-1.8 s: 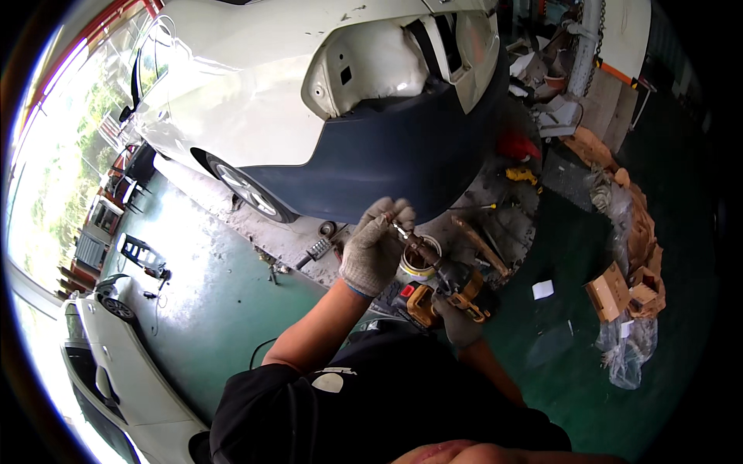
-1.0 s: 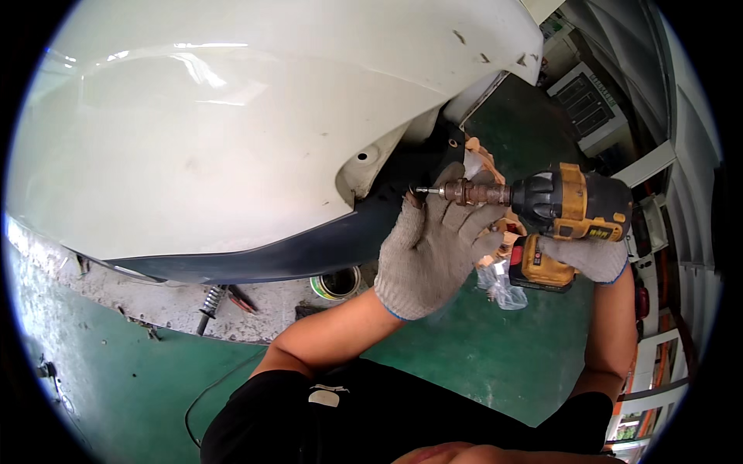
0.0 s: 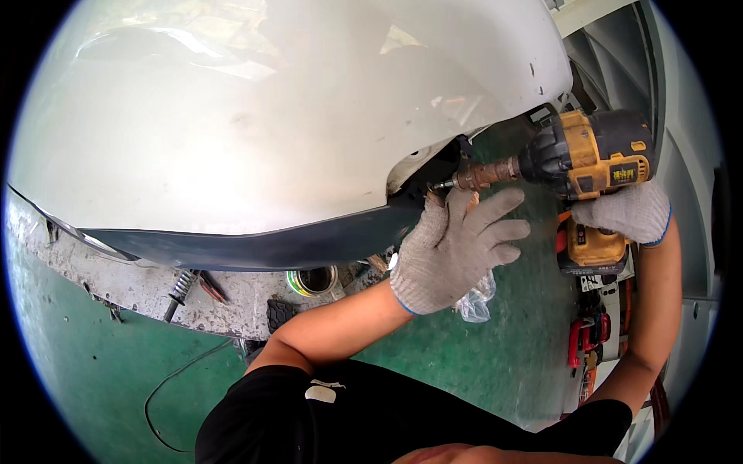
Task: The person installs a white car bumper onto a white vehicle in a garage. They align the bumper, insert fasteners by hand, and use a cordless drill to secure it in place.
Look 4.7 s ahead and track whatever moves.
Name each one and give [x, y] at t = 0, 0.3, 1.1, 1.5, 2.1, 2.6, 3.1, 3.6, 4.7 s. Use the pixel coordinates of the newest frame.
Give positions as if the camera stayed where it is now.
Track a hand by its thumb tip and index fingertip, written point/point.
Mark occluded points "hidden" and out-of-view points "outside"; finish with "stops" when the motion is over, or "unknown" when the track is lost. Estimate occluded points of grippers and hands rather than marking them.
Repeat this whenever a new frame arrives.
yellow and black cordless drill: [592, 165] [589, 157] [574, 138] [573, 151] [551, 115] [553, 116] [536, 125] [564, 114] outside
rusty screwdriver bit adapter: [483, 175] [479, 172] [466, 168] [509, 208] [463, 166] [456, 165] [442, 159] [356, 325] [356, 325]
left hand: [429, 190]/[484, 174] [426, 190]/[484, 166] [368, 211]/[372, 243] [349, 185]/[310, 199] [356, 176]/[368, 220] [361, 181]/[374, 223] [360, 181]/[371, 222] [346, 174]/[359, 212] [259, 329]/[257, 340]
right hand: [577, 215]/[573, 175] [575, 212]/[569, 173] [567, 200]/[565, 171] [578, 202]/[568, 189] [555, 176]/[553, 169] [563, 176]/[570, 180] [543, 189]/[532, 170] [564, 182]/[555, 160] outside

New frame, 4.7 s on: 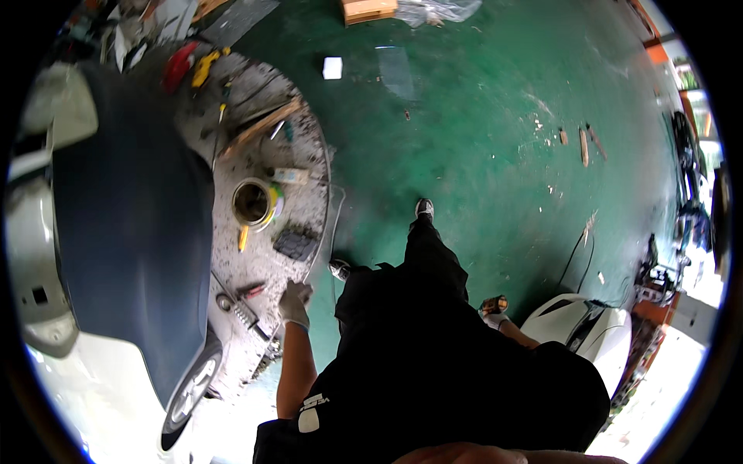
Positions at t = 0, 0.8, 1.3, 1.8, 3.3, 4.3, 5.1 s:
yellow and black cordless drill: [495, 306] [528, 179] [535, 218] [534, 128] [577, 82] [403, 129] hidden
rusty screwdriver bit adapter: [406, 115] [406, 115] [406, 115] [406, 115] [567, 51] [346, 206] [36, 290]
left hand: [286, 280]/[299, 283] [373, 136]/[370, 145] [414, 74]/[412, 85] [476, 104]/[468, 105] [571, 49]/[562, 46] [320, 237]/[334, 192] [38, 299]/[27, 278]
right hand: [481, 318]/[481, 317] [523, 182]/[521, 184] [525, 223]/[523, 228] [536, 130]/[537, 126] [573, 79]/[567, 74] [418, 161]/[396, 154] unknown

